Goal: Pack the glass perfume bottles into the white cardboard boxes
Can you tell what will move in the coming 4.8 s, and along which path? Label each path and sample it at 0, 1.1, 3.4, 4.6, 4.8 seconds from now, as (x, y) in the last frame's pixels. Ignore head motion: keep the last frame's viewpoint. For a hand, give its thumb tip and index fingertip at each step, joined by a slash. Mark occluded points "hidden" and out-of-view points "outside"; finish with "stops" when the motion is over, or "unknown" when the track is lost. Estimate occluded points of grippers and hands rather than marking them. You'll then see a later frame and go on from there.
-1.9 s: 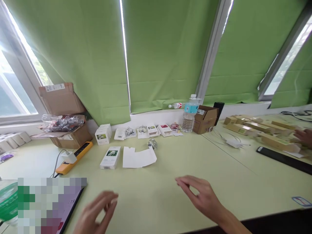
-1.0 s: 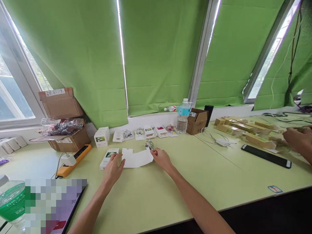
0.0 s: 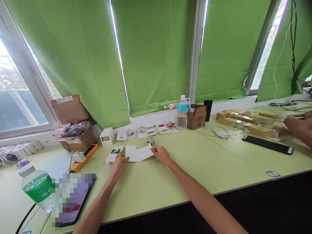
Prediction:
plain white cardboard insert: (139, 153) (138, 154) (139, 164) stops
left hand: (128, 157)/(124, 152) (128, 159)/(126, 152) (137, 167)/(134, 165) (136, 166)/(134, 162) (135, 165)/(133, 157)
right hand: (152, 149)/(153, 154) (151, 153)/(152, 152) (147, 170)/(156, 165) unknown

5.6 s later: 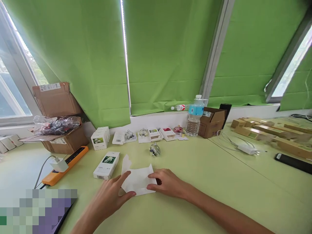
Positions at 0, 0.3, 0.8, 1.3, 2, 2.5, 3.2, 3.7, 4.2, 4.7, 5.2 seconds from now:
plain white cardboard insert: (138, 180) (138, 178) (137, 177) (134, 176) (138, 173) (138, 173) (139, 176) (137, 177) (136, 176) (137, 176) (139, 175)
left hand: (133, 193)/(131, 173) (132, 191)/(129, 173) (128, 189)/(126, 165) (126, 193)/(128, 176) (136, 192)/(135, 179) (134, 187)/(135, 182) (136, 192)/(136, 181) (135, 186)/(133, 179) (130, 181)/(129, 171) (141, 203)/(133, 171) (137, 193)/(133, 171)

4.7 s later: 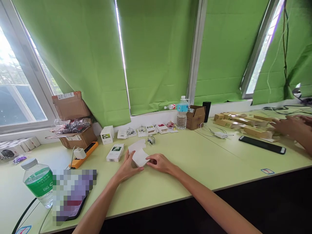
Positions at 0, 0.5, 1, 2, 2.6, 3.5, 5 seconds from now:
left hand: (143, 169)/(135, 152) (139, 164)/(136, 152) (138, 163)/(137, 154) (139, 162)/(134, 148) (139, 163)/(138, 155) (140, 163)/(138, 157) (138, 160)/(137, 156)
right hand: (149, 164)/(146, 161) (152, 158)/(150, 159) (152, 159)/(150, 158) (153, 158)/(151, 155) (152, 159)/(150, 158) (151, 159)/(151, 160) (151, 159)/(148, 155)

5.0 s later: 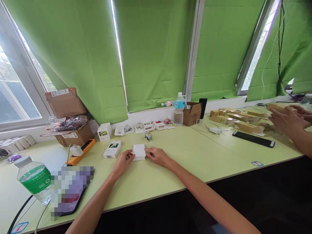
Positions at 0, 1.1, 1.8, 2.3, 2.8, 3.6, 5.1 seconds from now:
plain white cardboard insert: (139, 151) (139, 145) (137, 144) (136, 144) (138, 145) (139, 143) (157, 133)
left hand: (135, 156)/(134, 152) (134, 147)/(134, 147) (135, 148)/(133, 145) (135, 149)/(134, 146) (136, 148)/(137, 147) (136, 148)/(137, 149) (133, 149)/(133, 150)
right hand: (148, 155)/(144, 151) (144, 148)/(144, 147) (141, 151)/(141, 150) (143, 147)/(142, 143) (142, 147)/(141, 143) (143, 146)/(143, 144) (157, 140)/(160, 136)

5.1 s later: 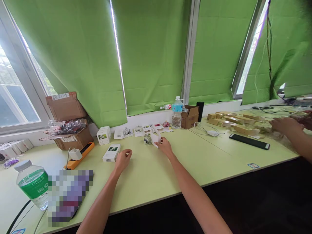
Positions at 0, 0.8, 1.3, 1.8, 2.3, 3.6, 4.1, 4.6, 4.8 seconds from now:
white perfume box with green print: (112, 153) (114, 150) (126, 145) (135, 148) (136, 149) (137, 157) (137, 158) stops
left hand: (132, 152)/(133, 153) (120, 154)/(110, 150) (121, 145)/(127, 147) (127, 147)/(134, 150) (131, 150)/(134, 149) (131, 149)/(137, 149) (138, 162)/(141, 155) stops
right hand: (156, 143)/(159, 139) (150, 140)/(149, 145) (141, 151)/(142, 150) (140, 152)/(139, 152) (140, 152)/(140, 150) (143, 162)/(141, 156) (144, 163)/(142, 158) (152, 166)/(146, 160) (153, 147)/(152, 148)

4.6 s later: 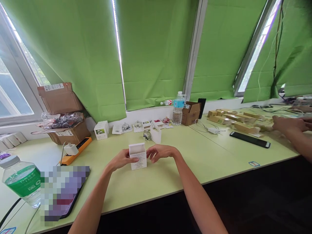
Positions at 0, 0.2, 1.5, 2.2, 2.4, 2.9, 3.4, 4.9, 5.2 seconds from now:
plain white cardboard insert: (156, 135) (156, 135) (160, 130) (153, 131) (147, 138) (136, 147) (141, 146) (139, 153) (137, 151)
white perfume box with green print: (138, 157) (138, 157) (136, 153) (135, 151) (135, 151) (135, 151) (135, 151) hidden hidden
left hand: (139, 160)/(141, 154) (139, 160)/(141, 154) (138, 160)/(138, 152) (127, 143)/(122, 135) (137, 151)/(128, 138) (135, 153)/(130, 141) (136, 151)/(133, 142) (136, 153)/(138, 142) (134, 152)/(135, 139)
right hand: (152, 163)/(146, 157) (154, 143)/(152, 144) (163, 132)/(164, 131) (157, 135)/(160, 131) (149, 144)/(154, 138) (140, 154)/(142, 144) (146, 147)/(145, 140) (146, 145)/(140, 137) (142, 148)/(140, 138)

